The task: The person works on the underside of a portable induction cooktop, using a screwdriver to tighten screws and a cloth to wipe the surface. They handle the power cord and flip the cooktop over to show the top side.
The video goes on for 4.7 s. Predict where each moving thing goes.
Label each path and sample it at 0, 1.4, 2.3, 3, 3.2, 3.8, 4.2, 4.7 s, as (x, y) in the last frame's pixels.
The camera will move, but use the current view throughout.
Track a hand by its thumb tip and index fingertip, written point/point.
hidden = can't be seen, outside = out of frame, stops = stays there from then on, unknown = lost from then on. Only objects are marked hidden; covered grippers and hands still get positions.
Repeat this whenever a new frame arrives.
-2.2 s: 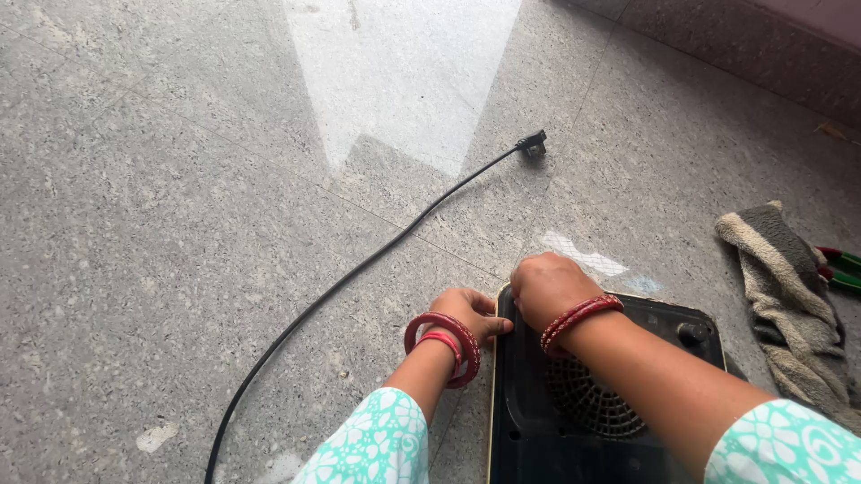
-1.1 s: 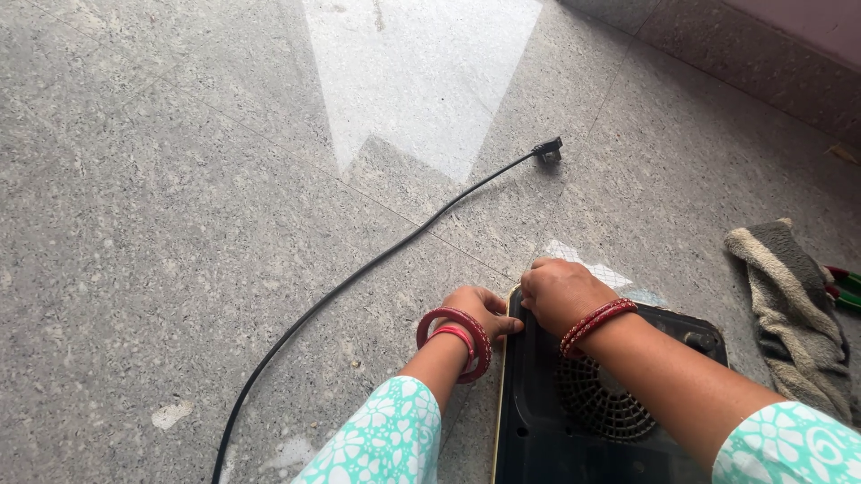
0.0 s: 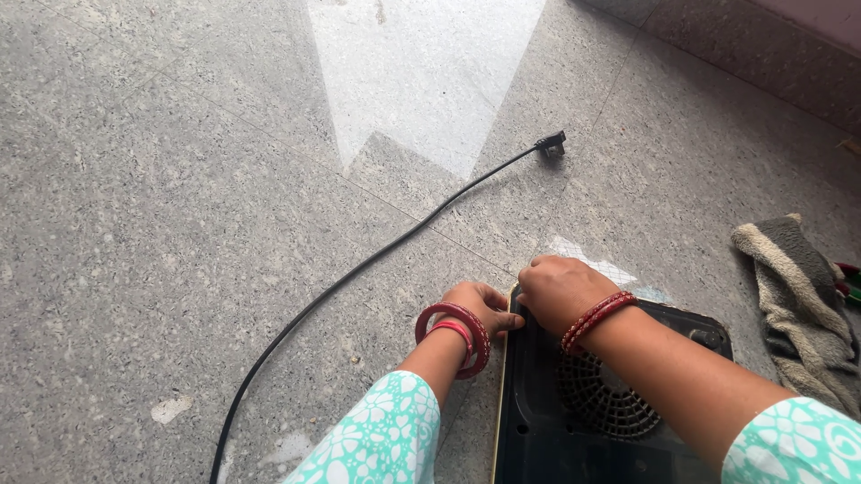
left hand: (520, 324)/(510, 315) (521, 323)/(510, 312) (521, 320)/(510, 310) (521, 320)/(512, 310) (525, 318)/(516, 308) (521, 310)/(498, 290) (648, 312)/(656, 264) outside
right hand: (525, 300)/(535, 293) (535, 296)/(535, 292) (528, 299)/(534, 287) (538, 288)/(536, 279) (538, 296)/(542, 290) (605, 313)/(602, 295) outside outside

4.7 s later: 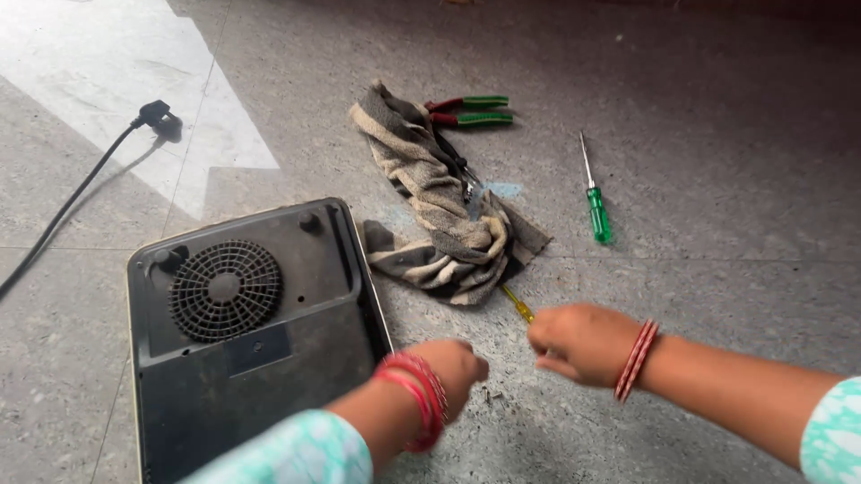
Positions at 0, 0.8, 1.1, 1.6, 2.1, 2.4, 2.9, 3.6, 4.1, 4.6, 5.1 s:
small metal screw: hidden hidden hidden hidden hidden (449, 324) (400, 380) (434, 407) stops
left hand: (452, 388)/(483, 374) (476, 379)/(473, 371) (483, 382)/(473, 365) (483, 390)/(484, 382) (507, 397)/(500, 387) (452, 348)/(449, 356) (345, 383)/(356, 377) (321, 454)/(336, 437) (294, 477)/(309, 451) (272, 479)/(289, 451) (284, 476)/(301, 454)
right hand: (539, 369)/(546, 354) (501, 374)/(510, 372) (525, 364)/(527, 358) (539, 353)/(533, 345) (523, 335)/(518, 327) (454, 330)/(446, 322) (409, 382)/(404, 380) (443, 409)/(438, 401) (438, 406)/(437, 395) stops

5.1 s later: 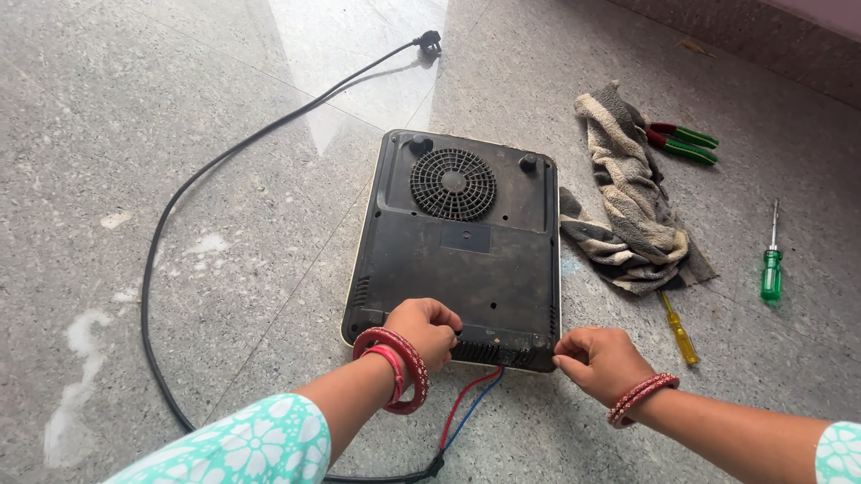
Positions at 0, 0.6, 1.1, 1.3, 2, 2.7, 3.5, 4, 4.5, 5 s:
left hand: (445, 336)/(458, 329) (444, 338)/(456, 330) (443, 337)/(455, 329) (443, 340)/(453, 323) (435, 332)/(450, 324) (405, 290)/(397, 303) (320, 278)/(327, 289) (309, 316)/(312, 322) (311, 317)/(312, 325) (315, 322)/(315, 329)
right hand: (559, 360)/(559, 356) (556, 361)/(562, 363) (563, 361)/(559, 353) (563, 363)/(560, 358) (567, 366)/(562, 357) (490, 336)/(485, 310) (347, 291)/(351, 286) (355, 324)/(351, 317) (349, 324)/(347, 324) (359, 321)/(358, 326)

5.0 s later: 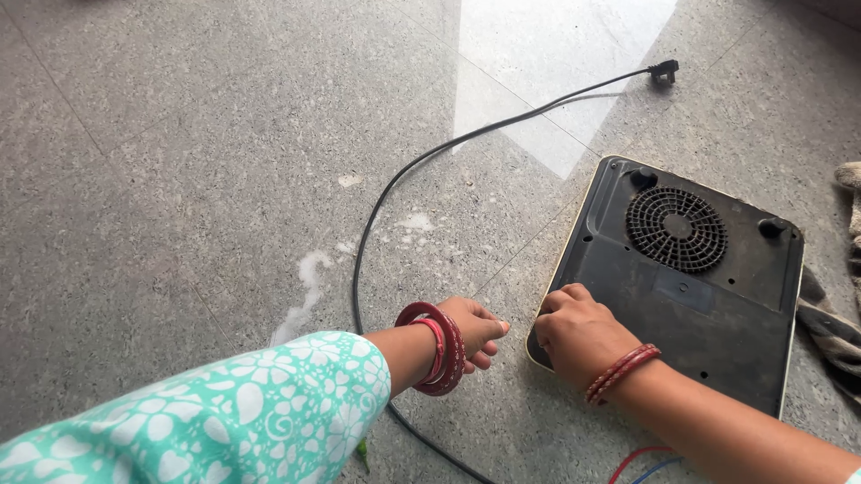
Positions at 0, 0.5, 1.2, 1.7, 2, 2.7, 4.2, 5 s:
left hand: (507, 326)/(498, 332) (546, 329)/(545, 327) (777, 338)/(761, 333) (836, 299)/(817, 290) (827, 289)/(803, 283) (815, 323)/(796, 304) (817, 450)/(806, 395) (701, 411)/(724, 397)
right hand: (551, 340)/(547, 345) (660, 312)/(657, 301) outside outside outside outside outside outside

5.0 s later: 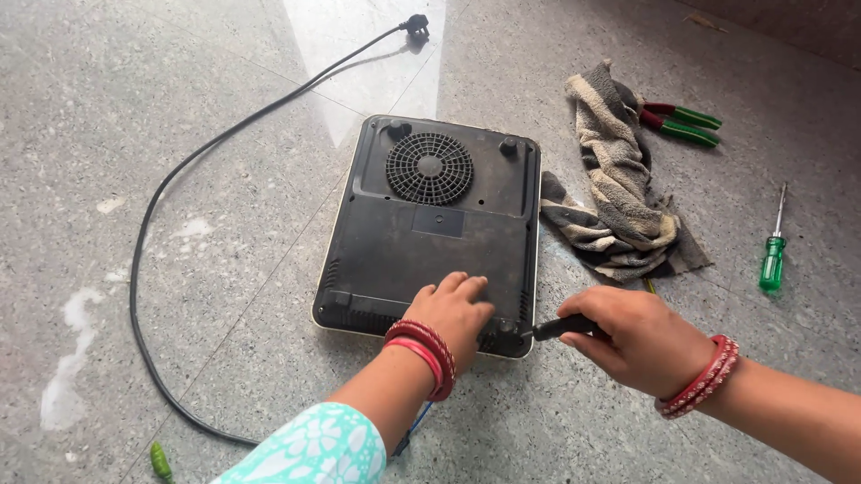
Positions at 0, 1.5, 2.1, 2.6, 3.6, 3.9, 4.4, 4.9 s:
black-handled screwdriver: (562, 327) (537, 331) (548, 322) (547, 330) (536, 338) (542, 319) (538, 326) (541, 326)
left hand: (467, 331)/(485, 311) (453, 344)/(483, 314) (453, 340)/(484, 313) (454, 340)/(483, 314) (453, 350)/(480, 318) stops
right hand: (564, 342)/(559, 314) (529, 346)/(558, 322) (538, 330)/(585, 325) (537, 346)/(573, 322) (527, 358)/(555, 330) (534, 333)/(546, 297) (531, 340)/(549, 307) (533, 344)/(573, 322)

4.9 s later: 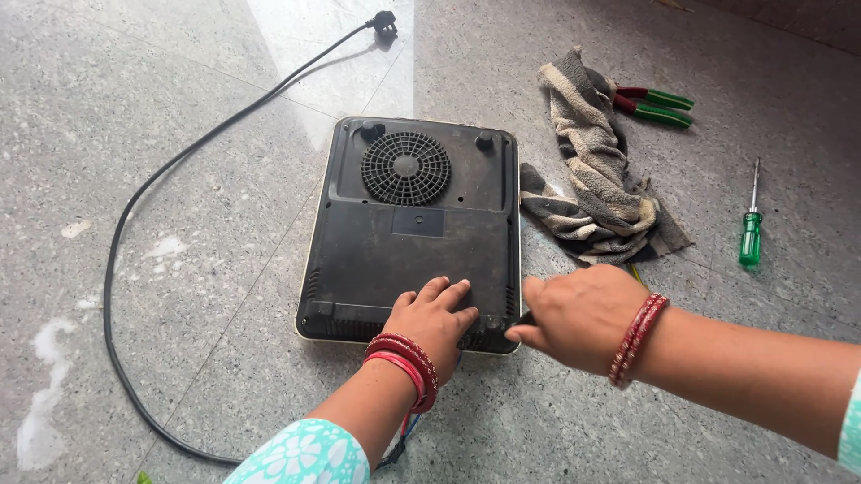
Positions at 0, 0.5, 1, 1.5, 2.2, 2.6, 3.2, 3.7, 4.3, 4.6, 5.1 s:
right hand: (521, 338)/(559, 314) (526, 338)/(572, 329) (533, 353)/(547, 325) (540, 339)/(549, 329) (545, 344)/(550, 332) (530, 325)/(567, 317) (527, 321)/(579, 324) (539, 348)/(556, 325) (549, 331)/(557, 324) (527, 331)/(568, 333) (537, 341)/(567, 321)

